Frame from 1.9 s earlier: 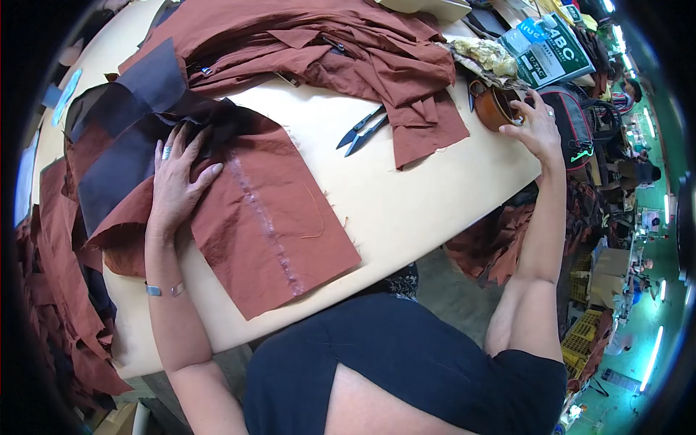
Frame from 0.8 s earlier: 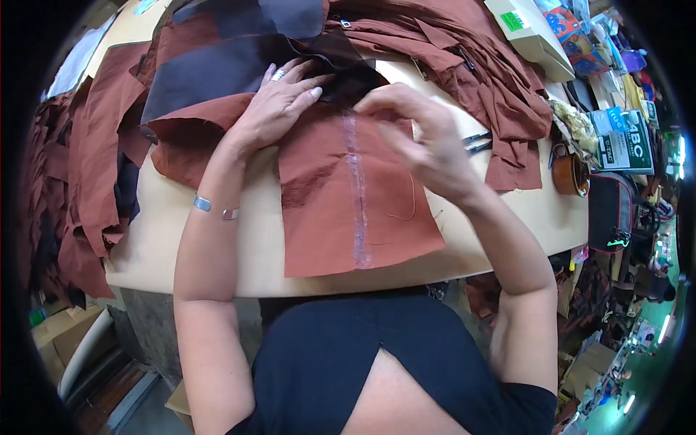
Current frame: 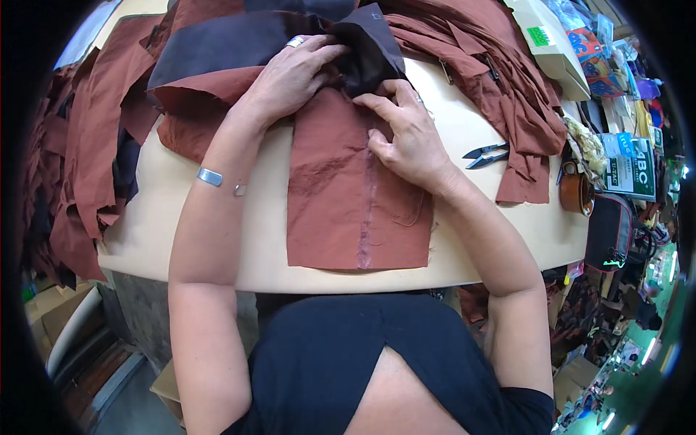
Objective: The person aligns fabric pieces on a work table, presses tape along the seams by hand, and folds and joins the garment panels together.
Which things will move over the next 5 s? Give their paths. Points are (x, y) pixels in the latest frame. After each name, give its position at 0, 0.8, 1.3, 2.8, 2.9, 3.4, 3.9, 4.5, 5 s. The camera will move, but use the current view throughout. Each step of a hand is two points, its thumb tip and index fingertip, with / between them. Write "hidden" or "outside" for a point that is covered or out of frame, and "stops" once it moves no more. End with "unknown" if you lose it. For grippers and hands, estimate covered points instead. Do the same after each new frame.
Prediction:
rust-red garment with dark lining: (310, 103) (309, 107) (309, 109) (324, 99) (323, 100) (316, 101) (313, 108) (315, 111) (317, 118)
right hand: (376, 130)/(364, 101) (381, 130)/(361, 116) (388, 169)/(365, 163) (565, 212)/(581, 199) (574, 210)/(585, 196) (473, 184)/(455, 165) (388, 215)/(360, 206) (388, 219)/(357, 201) (394, 283)/(375, 268)

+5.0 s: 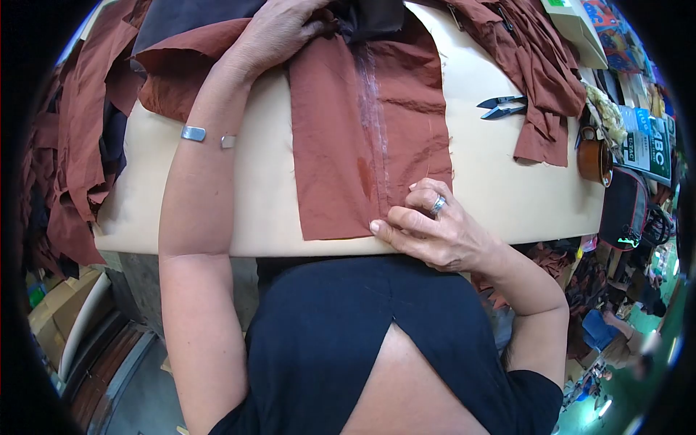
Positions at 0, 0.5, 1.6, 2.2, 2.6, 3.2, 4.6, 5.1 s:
rust-red garment with dark lining: (310, 60) (315, 52) (317, 43) (308, 51) (308, 53) (306, 45) outside (297, 43)
left hand: (316, 24)/outside (315, 24)/outside (342, 89)/(352, 50) (347, 91)/(357, 53) (351, 93)/(356, 51) (346, 92)/(351, 46) (263, 99)/(274, 89) unknown
right hand: (403, 244)/(382, 227) (436, 218)/(426, 191) (593, 175)/(599, 164) (390, 161)/(364, 155) (396, 184)/(361, 172) (389, 218)/(360, 208) unknown

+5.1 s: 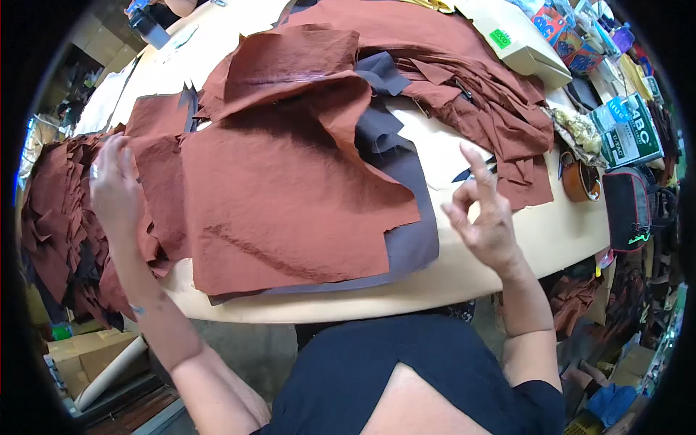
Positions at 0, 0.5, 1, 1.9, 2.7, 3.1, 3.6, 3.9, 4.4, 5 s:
rust-red garment with dark lining: (304, 174) (295, 172) (258, 206) (289, 198) (296, 230) (298, 213) (315, 229) (308, 217) (306, 214) (299, 205)
left hand: (123, 150)/(122, 139) (348, 238)/(347, 226) (297, 298)/(292, 291) (155, 108)/(149, 96) (346, 205)/(343, 166) (279, 199)/(285, 179) (334, 207)/(333, 181) (284, 187)/(274, 159) (362, 241)/(363, 199) (357, 237)/(369, 220)
right hand: (445, 207)/(464, 141) (379, 109)/(369, 48) (265, 115)/(223, 90) (460, 207)/(473, 136) (458, 224)/(471, 181) (452, 232)/(455, 188) (449, 223)/(460, 181) (445, 217)/(448, 173) (397, 188)/(375, 152) (401, 180)/(383, 134)

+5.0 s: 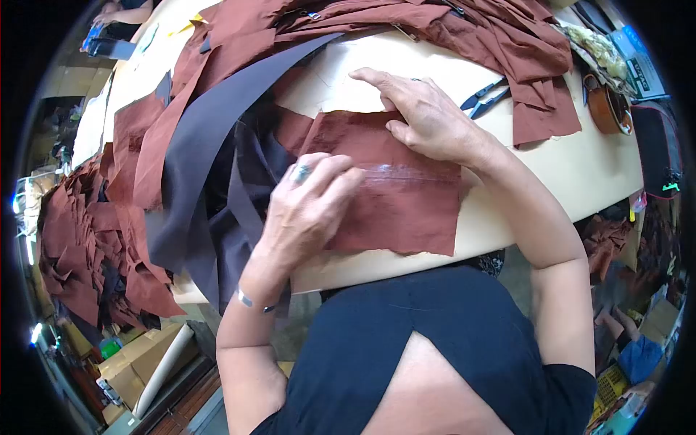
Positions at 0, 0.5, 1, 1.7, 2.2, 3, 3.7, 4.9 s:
rust-red garment with dark lining: (283, 169) (291, 167) (290, 172) (280, 198) (282, 183) (293, 175) stops
left hand: (350, 193)/(358, 172) (374, 184)/(364, 168) (373, 184)/(358, 170) (374, 182)/(359, 170) (364, 181)/(360, 171) (393, 183)/(396, 166) (410, 173)/(413, 162) (433, 168)/(432, 161)
right hand: (394, 117)/(357, 68) (398, 117)/(367, 82) (397, 115)/(364, 79) (396, 119)/(361, 89) (398, 117)/(366, 85) (392, 112)/(367, 79) (395, 111)/(366, 83) (395, 113)/(366, 87)

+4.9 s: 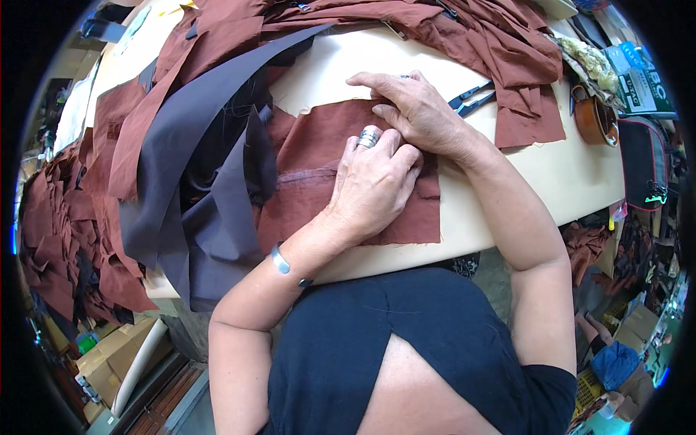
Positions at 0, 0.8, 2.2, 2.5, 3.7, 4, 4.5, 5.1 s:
left hand: (412, 167)/(411, 161) (387, 184)/(413, 163) (328, 194)/(333, 183) (320, 184)/(325, 174) (297, 192)/(302, 182) (296, 190)/(295, 177) (295, 190)/(290, 182) (287, 200)/(294, 193)
right hand: (376, 110)/(349, 81) (377, 105)/(351, 82) (351, 119)/(322, 92) (355, 116)/(325, 90) (365, 120)/(336, 98) (365, 119)/(337, 97) (361, 126)/(333, 95) (334, 152)/(308, 95)

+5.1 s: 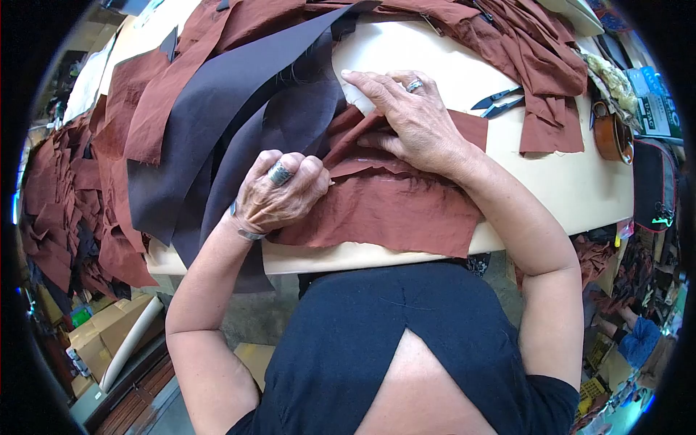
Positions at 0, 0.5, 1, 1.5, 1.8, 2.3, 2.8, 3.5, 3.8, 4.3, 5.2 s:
rust-red garment with dark lining: (299, 152) (300, 149) (292, 153) (289, 149) (286, 149) (289, 149) (298, 145) (279, 107) (281, 109) (279, 110) (288, 107)
left hand: (311, 180)/(319, 173) (317, 187)/(319, 182) (327, 200)/(330, 189) (287, 157)/(294, 142) (311, 155)/(319, 145) (308, 160)/(311, 149) (313, 180)/(304, 146) (372, 191)/(386, 175) (374, 183)/(379, 164) (388, 180)/(402, 158) (386, 194)/(417, 185)
right hand: (364, 136)/(347, 76) (355, 131)/(339, 63) (350, 95)/(302, 46) (339, 98)/(303, 48) (338, 95)/(298, 50) (345, 94)/(297, 57) (359, 110)/(322, 45) (427, 97)/(406, 46) (397, 163)/(372, 117) (425, 128)/(421, 69) (436, 127)/(426, 71)

